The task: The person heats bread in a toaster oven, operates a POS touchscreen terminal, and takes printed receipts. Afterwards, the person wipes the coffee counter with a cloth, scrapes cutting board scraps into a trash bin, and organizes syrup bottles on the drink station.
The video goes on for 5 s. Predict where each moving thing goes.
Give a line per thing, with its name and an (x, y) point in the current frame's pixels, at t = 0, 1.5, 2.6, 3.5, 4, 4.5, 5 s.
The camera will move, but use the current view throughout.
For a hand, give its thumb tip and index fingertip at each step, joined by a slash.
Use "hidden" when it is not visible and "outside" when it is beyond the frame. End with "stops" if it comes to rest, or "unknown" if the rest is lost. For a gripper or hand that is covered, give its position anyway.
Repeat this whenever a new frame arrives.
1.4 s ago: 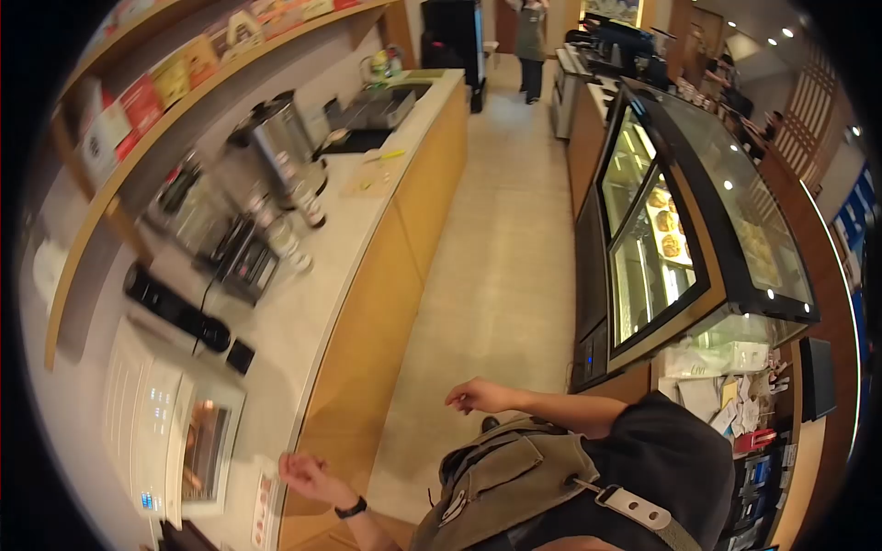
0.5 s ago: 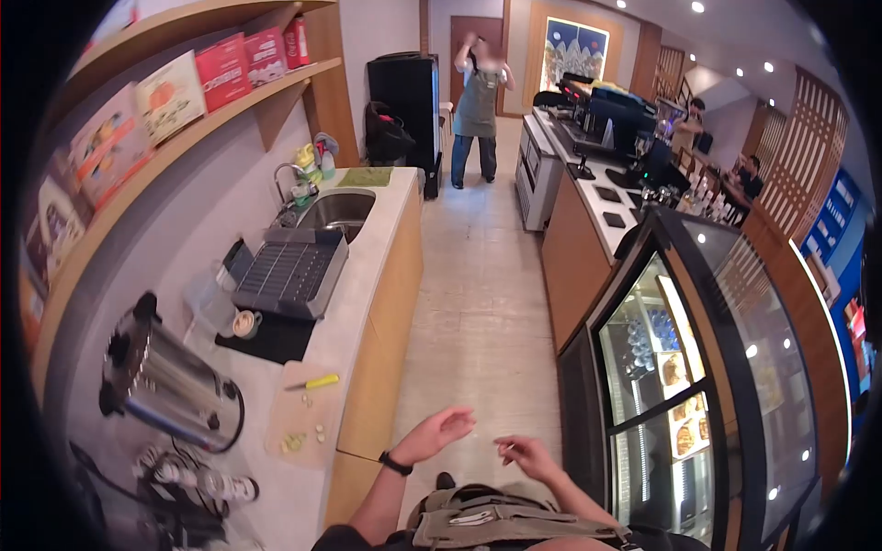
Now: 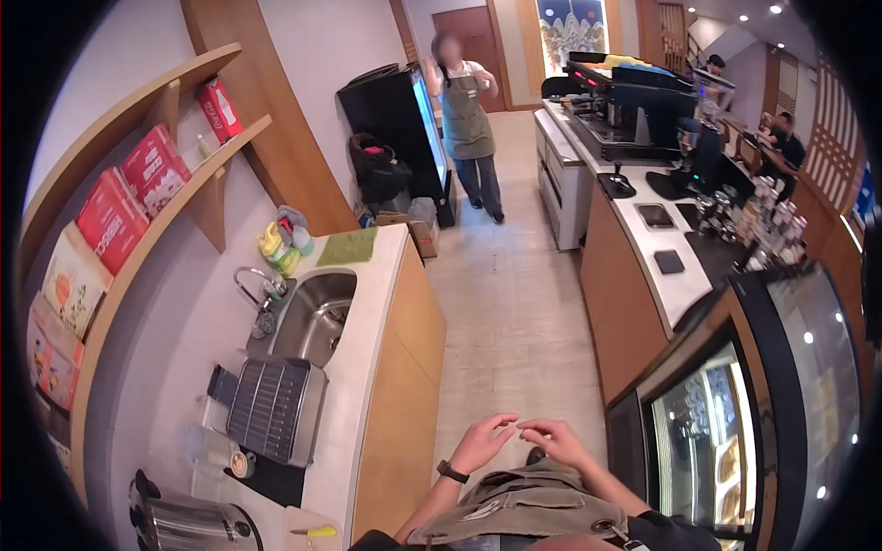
left hand: (515, 430)/(514, 415) (527, 254)/(531, 264) (516, 341)/(510, 347) (479, 272)/(474, 276) (492, 159)/(494, 164) (518, 142)/(523, 150) (526, 127)/(527, 136)
right hand: (526, 434)/(520, 427) (575, 117)/(574, 121) (571, 242)/(563, 260) (550, 183)/(551, 191) (520, 147)/(520, 161) (537, 121)/(535, 128) (588, 94)/(587, 95)

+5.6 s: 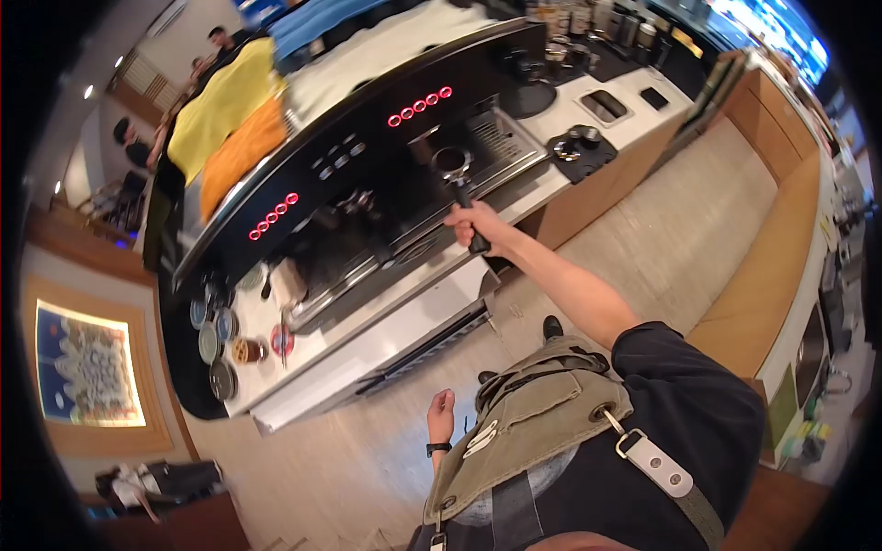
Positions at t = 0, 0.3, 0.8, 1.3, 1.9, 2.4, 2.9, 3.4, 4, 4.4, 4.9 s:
portafilter with black handle: (460, 191) (556, 160) (624, 113) (615, 97) (621, 81) (616, 111) (566, 149) (434, 180) (431, 169) (424, 161) (440, 175)
left hand: (449, 394)/(450, 392) (469, 370)/(471, 371) (501, 392)/(502, 395) (509, 399)/(508, 402) (515, 395)/(514, 399) (454, 363)/(465, 373) (448, 88)/(420, 36) (333, 77)/(300, 64) (333, 80)/(308, 70) (334, 78)/(310, 69) (370, 64)/(343, 49)
right hand: (448, 220)/(465, 216) (569, 191)/(575, 182) (632, 118)/(636, 124) (627, 108)/(630, 106) (631, 93)/(632, 92) (624, 117)/(626, 115) (579, 155)/(566, 158) (424, 193)/(430, 196) (435, 159)/(421, 167) (436, 155)/(424, 158) (454, 181)/(439, 192)

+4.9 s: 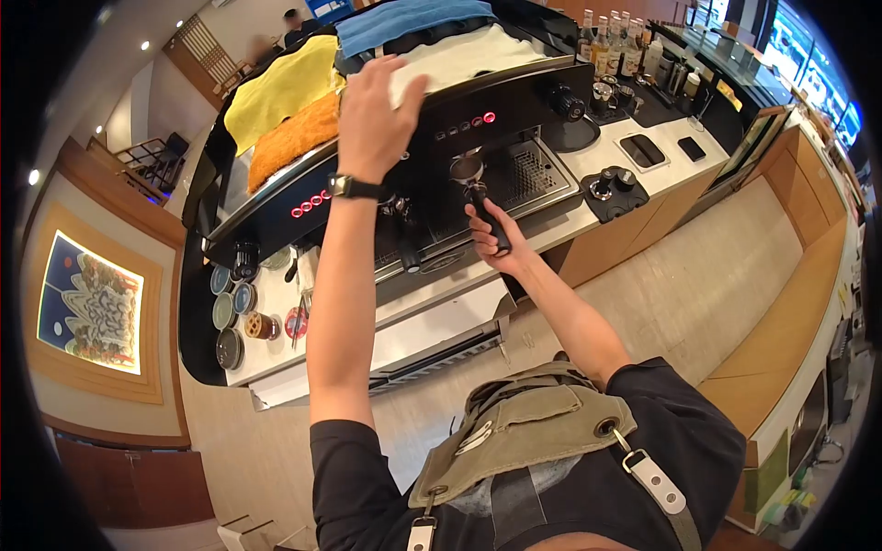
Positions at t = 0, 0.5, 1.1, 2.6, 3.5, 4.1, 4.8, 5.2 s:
left hand: (427, 80)/(405, 62) (489, 115)/(468, 54) (419, 200)/(400, 175) (684, 250)/(676, 252) (807, 151)/(805, 153) (808, 118)/(807, 118) (785, 89)/(782, 88) (771, 63)/(770, 67)
right hand: (488, 201)/(472, 209) (483, 200)/(478, 197) (466, 227)/(477, 203) (807, 206)/(807, 206) (823, 165)/(823, 164) (806, 122)/(805, 121) (780, 70)/(779, 65) (778, 70)/(776, 64)

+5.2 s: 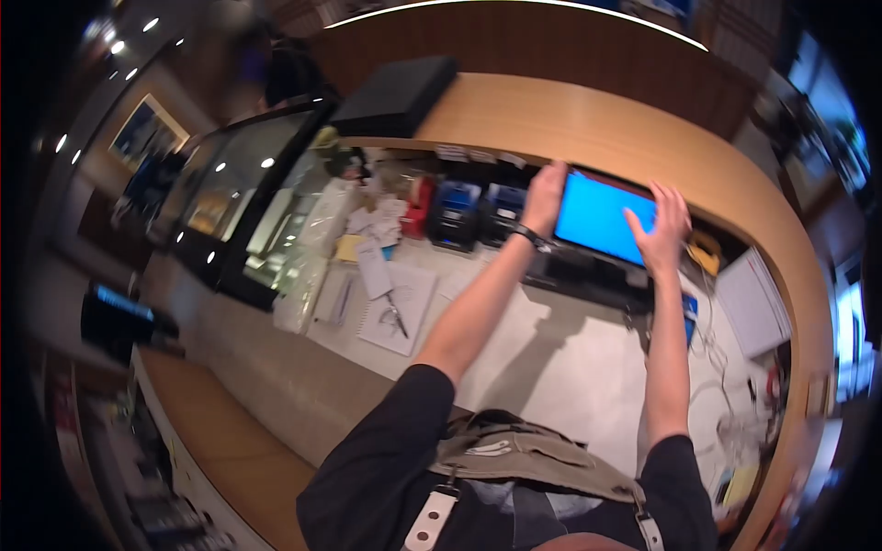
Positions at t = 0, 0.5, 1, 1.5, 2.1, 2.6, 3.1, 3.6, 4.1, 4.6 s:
left hand: (557, 160)/(565, 181) (555, 160)/(572, 165) (583, 180)/(574, 170) (584, 185)/(567, 164) (604, 210)/(566, 159) (596, 197)/(561, 158) (590, 183)/(563, 152) stops
right hand: (629, 212)/(652, 184) (628, 215)/(654, 188) (647, 231)/(691, 211) (644, 231)/(691, 218) (635, 217)/(682, 201) (652, 215)/(686, 199) (636, 193)/(679, 184) (655, 239)/(689, 220) (653, 202)/(683, 188) (653, 230)/(683, 214)

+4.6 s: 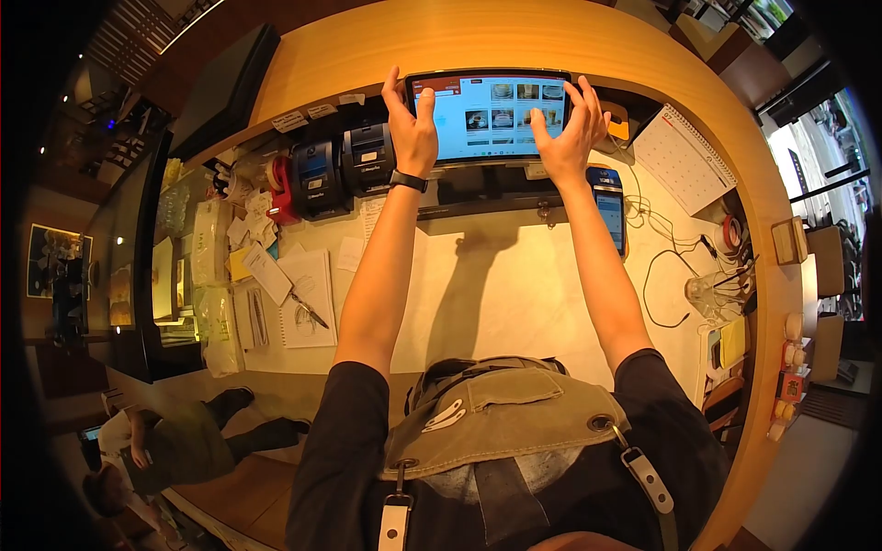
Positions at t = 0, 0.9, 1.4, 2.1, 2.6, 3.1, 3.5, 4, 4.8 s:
left hand: (428, 90)/(398, 70) (450, 100)/(399, 69) (460, 107)/(403, 68) (439, 97)/(400, 69) (430, 97)/(400, 71) (421, 95)/(396, 70) (422, 95)/(396, 70) (398, 93)/(395, 75) (382, 97)/(390, 81)
right hand: (535, 113)/(567, 85) (525, 121)/(574, 93) (501, 112)/(568, 80) (536, 141)/(574, 113) (483, 137)/(532, 97) (506, 121)/(551, 89) (521, 126)/(563, 97) (531, 133)/(576, 106) (534, 147)/(574, 119)

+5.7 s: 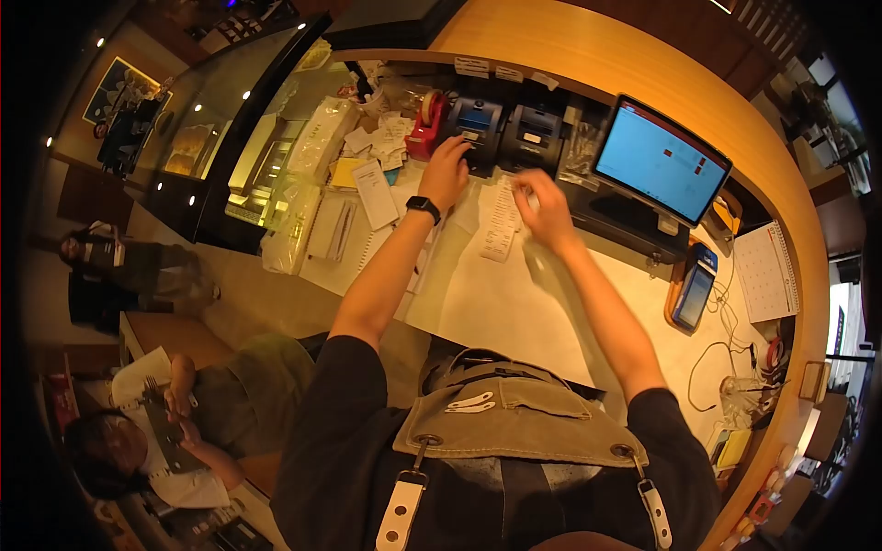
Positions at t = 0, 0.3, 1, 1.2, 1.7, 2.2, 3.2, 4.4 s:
small printed receipt: hidden hidden (469, 121) (468, 119) (464, 117) (458, 118) (380, 111) (403, 127)
left hand: (463, 161)/(467, 144) (458, 167)/(465, 145) (458, 173)/(464, 145) (457, 174)/(464, 145) (454, 175)/(464, 145) (447, 173)/(463, 147) (367, 104)/(370, 116) (403, 137)/(393, 135)
right hand: (518, 191)/(519, 183) (476, 126)/(474, 114) (463, 120)/(471, 113) (463, 114)/(469, 109) (461, 108)/(469, 106) (457, 110)/(466, 108) (391, 107)/(398, 112) (477, 326)/(482, 321)

